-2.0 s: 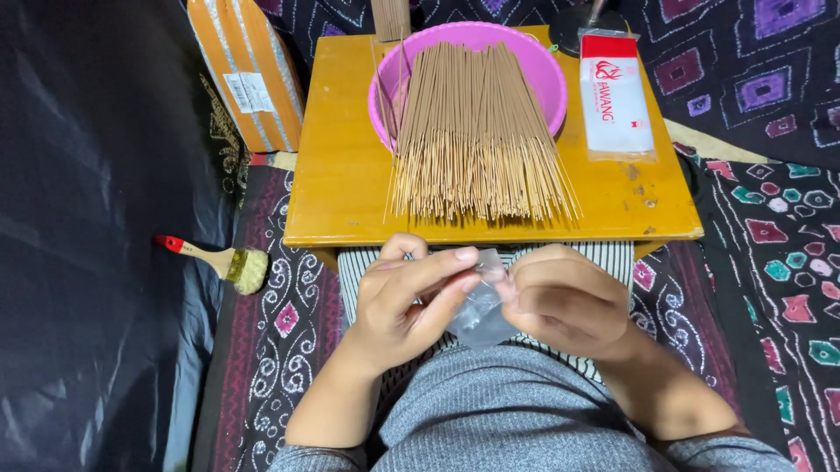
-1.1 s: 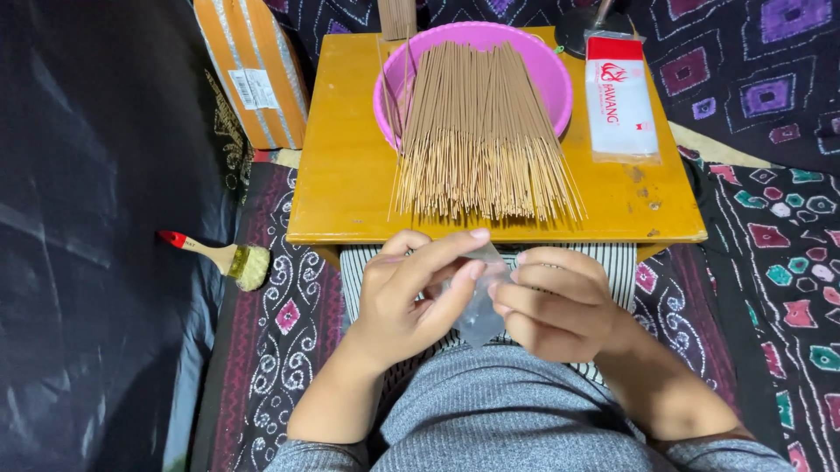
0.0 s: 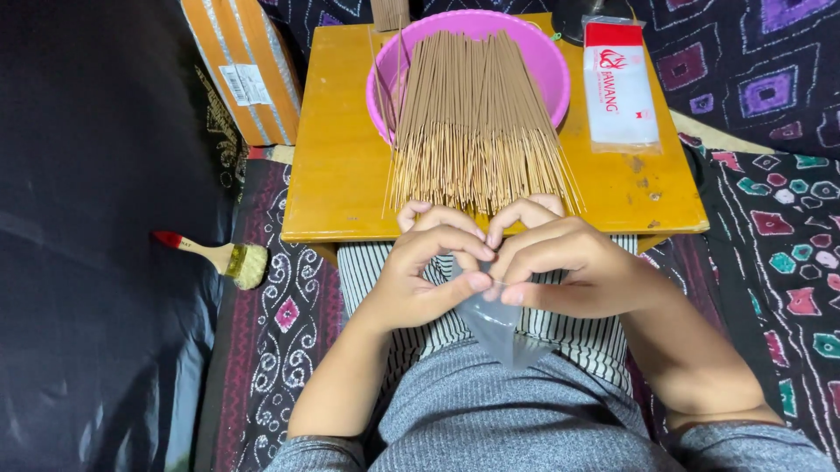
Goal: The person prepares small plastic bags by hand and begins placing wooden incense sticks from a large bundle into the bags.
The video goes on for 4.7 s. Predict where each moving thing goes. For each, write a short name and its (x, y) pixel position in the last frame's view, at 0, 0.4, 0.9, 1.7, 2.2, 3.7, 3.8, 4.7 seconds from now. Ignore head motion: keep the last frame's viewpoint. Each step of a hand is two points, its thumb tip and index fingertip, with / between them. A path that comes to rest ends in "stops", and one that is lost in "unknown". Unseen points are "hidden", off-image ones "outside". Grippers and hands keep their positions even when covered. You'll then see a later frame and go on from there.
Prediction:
long clear plastic bag: (496, 321) (482, 357) (494, 259) (511, 239) (479, 231) (113, 172) (151, 157) (350, 75)
left hand: (488, 279)/(488, 261) (453, 282)/(446, 265) (502, 274)/(491, 189) (471, 283)/(475, 254) (404, 302)/(404, 237) (70, 184)/(66, 132) unknown
right hand: (502, 294)/(518, 310) (526, 291)/(530, 315) (516, 236)/(495, 229) (585, 210)/(551, 192) (588, 201)/(552, 184) (587, 156)/(584, 147) (589, 141)/(588, 132) (398, 129)/(387, 137)

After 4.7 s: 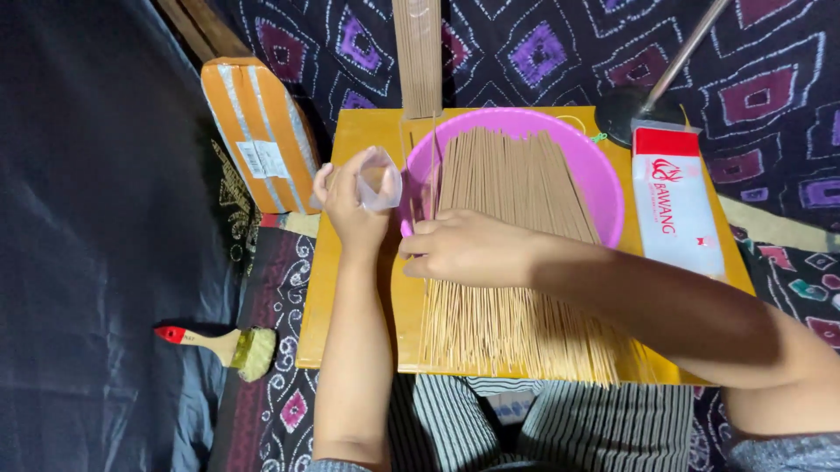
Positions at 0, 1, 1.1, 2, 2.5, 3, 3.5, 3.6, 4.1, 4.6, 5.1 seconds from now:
long clear plastic bag: (370, 185) (399, 193) (399, 196) (387, 199) (382, 189) (355, 196) (363, 193) stops
thin wooden incense stick: hidden (562, 160) (634, 138) (446, 211) (398, 208) (372, 205) (384, 206) (383, 204) (379, 208) (389, 209) (393, 207)
thin wooden incense stick: hidden hidden hidden hidden hidden hidden hidden hidden (520, 229) (654, 132) (599, 173)
left hand: (392, 169)/(374, 151) (411, 181)/(407, 167) (414, 185)/(409, 167) (447, 192)/(448, 168) (444, 192)/(459, 181) (397, 180)/(397, 161) (407, 183)/(410, 164) (406, 182)/(408, 162) (405, 182)/(401, 165) (419, 190)/(411, 169) (422, 191)/(415, 168)
right hand: (426, 259)/(413, 269) (614, 182)/(626, 178) (728, 139)/(758, 131) (575, 206)/(585, 196) (510, 238)/(505, 227) (498, 251)/(478, 253) (416, 310)/(416, 314) (418, 311)/(420, 315) (550, 250)/(539, 242) (766, 121)/outside (686, 165)/(802, 131)

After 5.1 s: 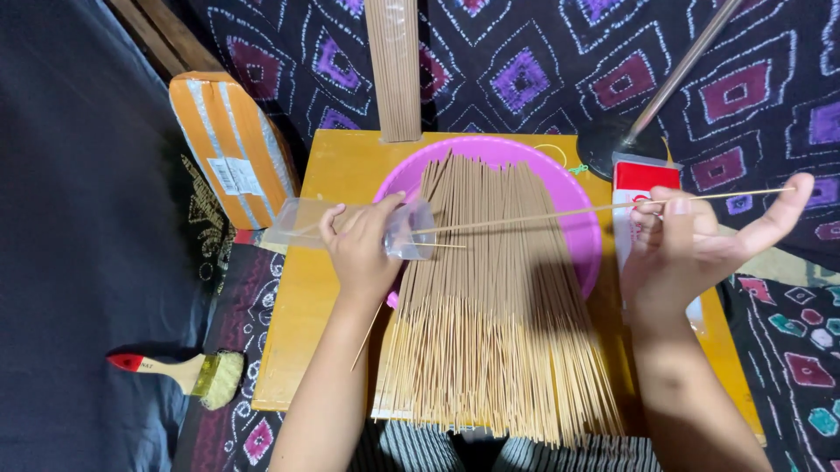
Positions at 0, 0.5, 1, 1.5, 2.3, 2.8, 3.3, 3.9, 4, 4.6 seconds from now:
long clear plastic bag: (349, 227) (359, 229) (370, 228) (349, 220) (349, 223) (353, 229) (351, 231) (351, 237) (352, 238) (360, 240)
thin wooden incense stick: (591, 210) (418, 249) (389, 242) hidden hidden hidden hidden hidden hidden hidden
thin wooden incense stick: hidden hidden hidden hidden hidden (596, 224) (733, 181) (617, 219) (603, 219) (467, 246)
left hand: (407, 222)/(400, 199) (416, 223)/(426, 210) (430, 230)/(439, 218) (390, 212)/(391, 202) (397, 216)/(398, 205) (400, 222)/(400, 213) (408, 226)/(401, 212) (415, 231)/(411, 212) (415, 233)/(412, 213) (407, 230)/(416, 218)
right hand: (679, 207)/(798, 182) (528, 262)/(535, 259) (493, 276)/(489, 271) (544, 282)/(534, 284) (503, 313)/(504, 318) (614, 242)/(628, 236) (831, 167)/outside (712, 204)/outside (679, 203)/(813, 191) (577, 245)/(622, 221)

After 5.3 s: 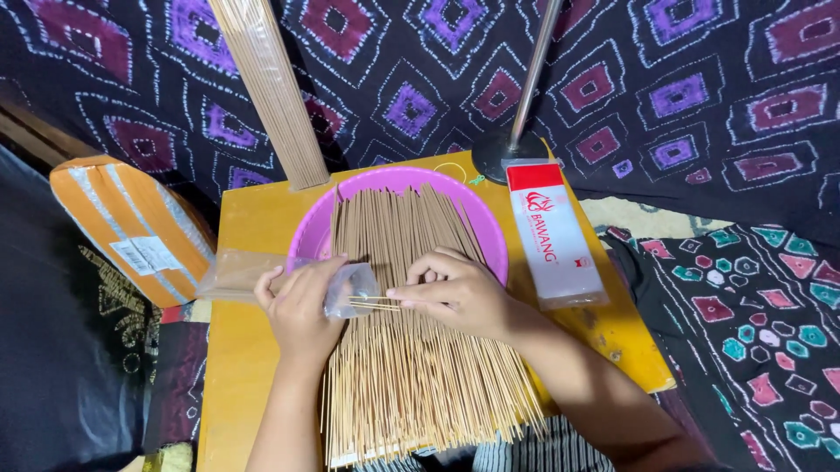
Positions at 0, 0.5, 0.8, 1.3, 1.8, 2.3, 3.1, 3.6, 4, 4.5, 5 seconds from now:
long clear plastic bag: (289, 282) (271, 288) (270, 288) (272, 288) (273, 286) (268, 289) (277, 288) (285, 288) (290, 288) (271, 293) (277, 292)
thin wooden incense stick: hidden hidden hidden hidden (512, 223) (496, 201) (404, 249) (332, 281) (311, 288) hidden hidden
left hand: (341, 275)/(347, 263) (321, 268)/(319, 256) (323, 268)/(322, 257) (327, 269)/(326, 256) (330, 268)/(327, 253) (327, 267)/(319, 254) (332, 269)/(334, 255) (338, 274)/(344, 264) (349, 280)/(356, 272) (320, 269)/(324, 266) (331, 269)/(334, 266)
right hand: (404, 300)/(394, 294) (425, 336)/(412, 342) (419, 349)/(411, 352) (413, 338)/(407, 338) (527, 241)/(571, 240) (580, 174)/(663, 153) (512, 203)/(555, 182) (427, 272)/(422, 271) (418, 288)/(411, 288) (425, 319)/(419, 318) (429, 350)/(421, 355)

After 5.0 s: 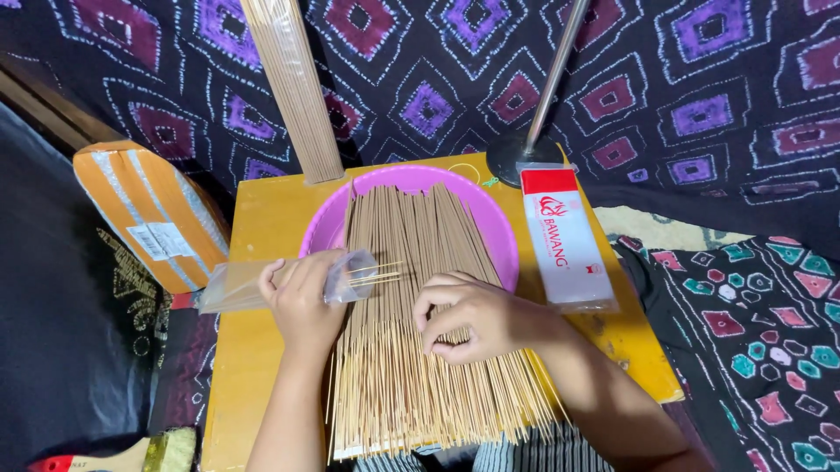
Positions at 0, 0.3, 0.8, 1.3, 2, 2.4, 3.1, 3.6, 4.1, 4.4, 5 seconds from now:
thin wooden incense stick: hidden hidden (561, 191) (519, 205) (396, 252) (340, 273) (321, 273) hidden hidden hidden hidden
right hand: (436, 348)/(428, 353) (437, 325)/(433, 332) (587, 192)/(703, 200) (598, 175)/(694, 161) (503, 217)/(533, 203) (447, 257)/(443, 253) (428, 271)/(420, 263) (450, 338)/(430, 347) (438, 363)/(430, 368) (432, 344)/(425, 349) (579, 172)/(668, 161)

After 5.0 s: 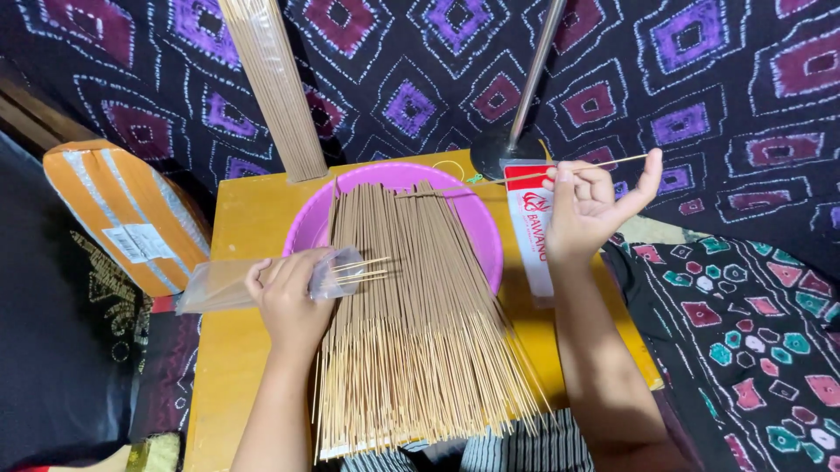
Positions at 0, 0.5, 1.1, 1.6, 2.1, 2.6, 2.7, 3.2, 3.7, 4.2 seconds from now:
thin wooden incense stick: (525, 177) (500, 173) (484, 191) (414, 228) (320, 267) (304, 271) hidden hidden hidden hidden
thin wooden incense stick: hidden hidden hidden hidden hidden hidden hidden hidden (488, 202) (514, 181)
right hand: (566, 169)/(652, 156) (588, 166)/(637, 159) (578, 169)/(638, 150) (522, 189)/(541, 180) (433, 255)/(435, 249) (426, 266)/(425, 254) (434, 269)/(434, 262) (431, 345)/(420, 356) (515, 211)/(531, 211) (592, 173)/(657, 158)

